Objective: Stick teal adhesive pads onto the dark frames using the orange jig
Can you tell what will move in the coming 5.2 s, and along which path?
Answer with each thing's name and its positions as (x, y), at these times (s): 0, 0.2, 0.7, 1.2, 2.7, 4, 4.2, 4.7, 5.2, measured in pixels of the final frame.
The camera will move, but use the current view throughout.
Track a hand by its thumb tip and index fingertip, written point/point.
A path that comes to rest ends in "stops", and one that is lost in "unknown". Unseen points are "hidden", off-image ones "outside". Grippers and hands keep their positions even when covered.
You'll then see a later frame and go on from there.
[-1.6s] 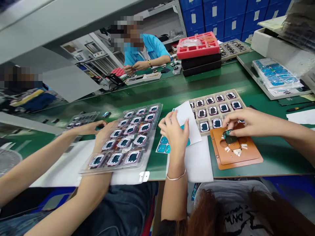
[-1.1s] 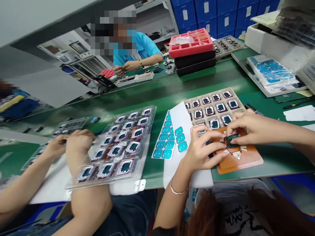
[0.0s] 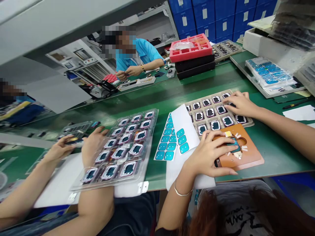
white backing sheet with teal pads: (183, 129) (183, 129) (183, 129) (183, 129) (183, 129) (199, 115) (203, 114) (204, 128) (194, 111)
dark frame with white rim: (226, 96) (226, 96) (234, 104) (241, 132) (236, 140) (226, 103) (224, 97) stops
left hand: (239, 175)/(238, 150) (239, 176)/(239, 149) (236, 172)/(238, 150) (232, 167)/(237, 149) (227, 145)/(218, 119) (208, 128)/(186, 113) (211, 129)/(198, 121) (210, 129)/(203, 121) (194, 128)/(194, 123)
right hand: (225, 106)/(222, 104) (227, 103)/(224, 99) (236, 105)/(231, 100) (249, 140)/(233, 128) (239, 151)/(234, 129) (220, 115)/(213, 112) (212, 128)/(205, 117) (212, 125)/(206, 116) (230, 133)/(229, 130)

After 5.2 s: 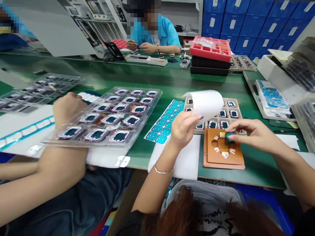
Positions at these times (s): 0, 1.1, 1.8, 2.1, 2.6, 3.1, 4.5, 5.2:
white backing sheet with teal pads: (206, 104) (195, 114) stops
dark frame with white rim: (221, 103) (221, 103) (221, 103) (221, 103) (221, 103) (221, 103) (236, 133) (226, 143)
teal adhesive pad: (230, 138) (221, 143) (223, 144) (223, 147) stops
left hand: (196, 120)/(200, 115) (210, 131)/(211, 132) (218, 146)/(216, 142) (220, 154)/(218, 148) (222, 159)/(221, 150) (219, 174)/(226, 151) (229, 165)/(225, 146) (226, 155)/(223, 135)
right hand: (228, 135)/(227, 133) (223, 139)/(220, 140) (224, 140)/(220, 139) (223, 141)/(221, 141) (223, 139)/(223, 140) (221, 107)/(219, 105) (238, 142)/(236, 136) (230, 153)/(227, 145)

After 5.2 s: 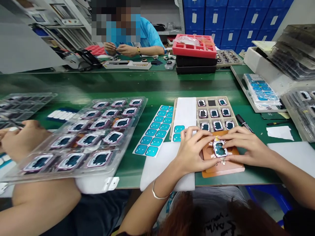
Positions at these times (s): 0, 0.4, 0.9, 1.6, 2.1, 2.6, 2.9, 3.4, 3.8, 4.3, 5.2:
white backing sheet with teal pads: (185, 117) (185, 117) (185, 117) (185, 117) (185, 117) (185, 117) (185, 117) (185, 117) (185, 117) (181, 120) (210, 110)
dark frame with white rim: (220, 149) (220, 151) (225, 149) (219, 147) (214, 140) (110, 230) outside (135, 233) (148, 179) hidden hidden
teal adhesive pad: (220, 150) (220, 151) (224, 147) (223, 148) (257, 137) (183, 224) hidden hidden hidden hidden hidden
left hand: (222, 160)/(216, 139) (222, 159)/(219, 142) (220, 153)/(218, 142) (223, 160)/(220, 155) (218, 149)/(214, 147) outside/(113, 211) outside (133, 216)/(133, 218) (164, 171)/(160, 170) (179, 135)/(170, 129) (201, 124)/(202, 113)
right hand: (225, 157)/(221, 149) (226, 154)/(223, 149) (222, 155)/(222, 140) (224, 157)/(225, 150) (255, 143)/(260, 145) (193, 218)/(188, 229) (166, 209)/(159, 215) (183, 198)/(183, 203) (203, 193)/(203, 194) (258, 233)/(248, 231) (232, 122)/(226, 123)

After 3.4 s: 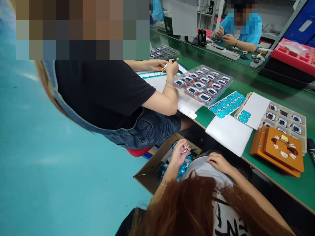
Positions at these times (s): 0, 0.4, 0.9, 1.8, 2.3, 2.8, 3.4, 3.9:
white backing sheet with teal pads: (253, 110) (253, 110) (250, 108) (287, 113) (252, 100) (245, 100) (249, 101) (249, 101)
dark frame with white rim: (184, 149) (219, 125) hidden hidden hidden hidden hidden (277, 132)
teal adhesive pad: hidden hidden hidden hidden (285, 142) (277, 147) (281, 145) (286, 142)
left hand: (188, 140)/(185, 142) (230, 128)/(227, 125) (243, 117)/(239, 109) (271, 119)/(278, 112) (251, 107)/(252, 95) (239, 106)/(238, 98) (285, 145)/(298, 126) (279, 146)/(291, 133)
right hand: (209, 160)/(206, 164) (227, 168)/(225, 170) (300, 202)/(288, 196) (313, 131)/(308, 127) (288, 140)/(285, 137) (277, 141)/(274, 140) (275, 143)/(277, 131) (297, 141)/(292, 137)

